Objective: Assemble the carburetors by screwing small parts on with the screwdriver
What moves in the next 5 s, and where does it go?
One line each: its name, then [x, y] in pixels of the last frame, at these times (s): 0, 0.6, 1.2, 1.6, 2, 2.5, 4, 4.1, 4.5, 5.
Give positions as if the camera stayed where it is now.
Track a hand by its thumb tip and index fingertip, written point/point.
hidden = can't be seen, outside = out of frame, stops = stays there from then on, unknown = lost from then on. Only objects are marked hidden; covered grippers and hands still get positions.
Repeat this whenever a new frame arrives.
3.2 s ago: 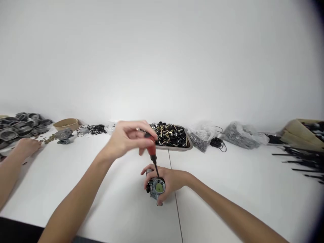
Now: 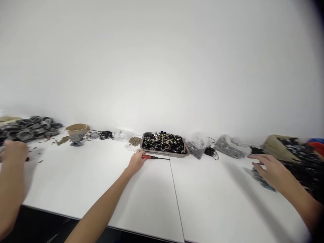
grey metal carburetor: [76, 138] [76, 138] [80, 136] [79, 140] [151, 152] [172, 175] [164, 183] stops
left hand: [145, 157]/[147, 154] [98, 126]/[95, 125] [84, 140]/[80, 136] [84, 136]/[75, 133] [151, 148]/[148, 143] [171, 174]/[175, 165] [157, 164]/[157, 166] [157, 164]/[157, 166] [157, 164]/[157, 166] [151, 152]/[149, 141]
right hand: [250, 160]/[246, 158] [182, 168]/[177, 165] [180, 167]/[176, 168] [182, 166]/[178, 169] [176, 166]/[173, 155] [178, 178]/[176, 172] [172, 143]/[170, 144] [172, 143]/[171, 143] [175, 135]/[176, 135] [156, 142]/[156, 141]

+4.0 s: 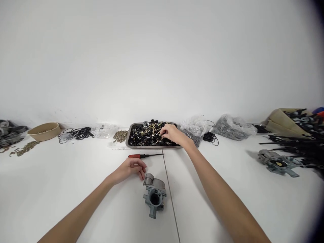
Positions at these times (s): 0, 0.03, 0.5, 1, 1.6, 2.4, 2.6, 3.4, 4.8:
brass shaft with black lever: hidden hidden hidden [141, 139] [133, 149] [125, 169] [130, 185] [154, 201] [152, 202]
left hand: [144, 168]/[146, 169] [144, 168]/[146, 169] [145, 168]/[146, 169] [135, 154]/[131, 140] [132, 154]/[133, 148] [126, 166]/[122, 168] [129, 182]/[126, 188] [146, 198]/[149, 205] [147, 200]/[148, 199]
right hand: [164, 135]/[161, 136] [164, 135]/[162, 136] [166, 126]/[167, 125] [140, 140]/[140, 138] [134, 146]/[132, 140] [151, 168]/[145, 180] [150, 170]/[145, 180] [152, 170]/[148, 183] [151, 173]/[148, 185]

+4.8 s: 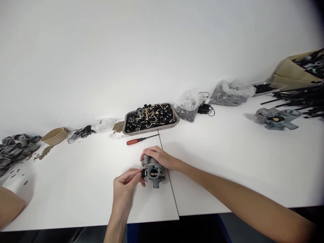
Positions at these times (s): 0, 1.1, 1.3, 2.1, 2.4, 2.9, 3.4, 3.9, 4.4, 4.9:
red-handled screwdriver: [141, 139] [141, 139] [141, 139] [140, 143] [140, 144] [140, 143] [140, 143] [141, 143] [119, 140] [93, 139]
left hand: [142, 172]/[143, 172] [137, 169]/[141, 165] [135, 150]/[138, 145] [136, 147]/[138, 144] [136, 147]/[138, 144] [136, 147]/[138, 144] [136, 147]/[138, 144] [136, 147]/[138, 144] [114, 133]/[114, 133] [86, 136]/[85, 138]
right hand: [143, 151]/[143, 161] [144, 152]/[142, 162] [143, 153]/[142, 162] [140, 151]/[140, 163] [136, 142]/[138, 148] [149, 92]/[150, 95] [157, 124]/[155, 125] [158, 111]/[156, 111] [157, 113]/[159, 114] [156, 113]/[159, 114]

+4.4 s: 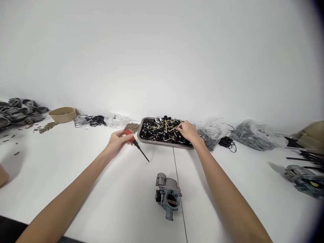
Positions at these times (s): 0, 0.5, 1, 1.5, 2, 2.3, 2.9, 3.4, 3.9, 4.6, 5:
red-handled screwdriver: [136, 144] [105, 130] stops
small brass disc: hidden hidden hidden hidden [179, 125] [178, 126] [178, 126] [175, 122] [177, 193] [172, 196] [171, 198]
left hand: [134, 135]/[132, 134] [100, 126]/[97, 127] [100, 127]/[97, 127] stops
right hand: [177, 127]/[178, 129] [176, 127]/[178, 129] [177, 127]/[178, 129] [176, 127]/[178, 130] [181, 124]/[179, 126] [180, 127]/[178, 125] [179, 125]/[177, 125] [178, 121]/[177, 121] [178, 191]/[180, 192] [172, 199]/[176, 200] [170, 196]/[167, 184]

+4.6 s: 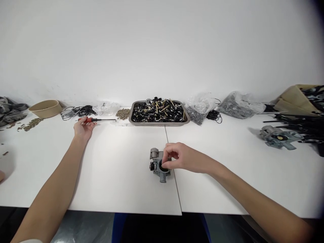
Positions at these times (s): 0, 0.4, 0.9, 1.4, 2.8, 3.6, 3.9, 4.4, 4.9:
red-handled screwdriver: [96, 120] [96, 120] [95, 116] [124, 120] [138, 130] stops
right hand: [163, 166]/[167, 167] [161, 164]/[159, 156] [163, 144]/[160, 145] [160, 141]/[159, 137] [157, 145]/[157, 146] [161, 136]/[158, 142] stops

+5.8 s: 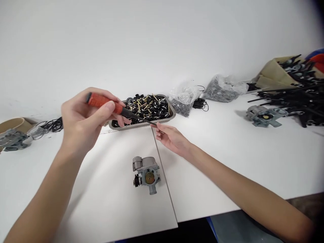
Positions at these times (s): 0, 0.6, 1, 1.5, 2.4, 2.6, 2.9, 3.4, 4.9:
red-handled screwdriver: [127, 113] [104, 121] [112, 120] [122, 123] [130, 128] [130, 129] [130, 129] [131, 132] [91, 137]
tiny screw: [156, 126] [128, 140] [128, 140] [130, 134] [149, 139] [149, 140] [149, 141] [148, 142] hidden
left hand: [120, 107]/[120, 103] [109, 117]/[107, 114] [117, 117]/[115, 116] [124, 120]/[123, 119] [129, 126]/[128, 121] [129, 126]/[128, 122] [131, 128]/[129, 123] [130, 130]/[130, 125] [88, 118]/[77, 91]
right hand: [157, 123]/[153, 126] [151, 134]/[149, 136] [149, 137]/[147, 140] [150, 138]/[147, 141] [146, 142]/[146, 138] [145, 143]/[145, 139] [146, 142]/[146, 141] [145, 144]/[147, 142] [156, 203]/[130, 177]

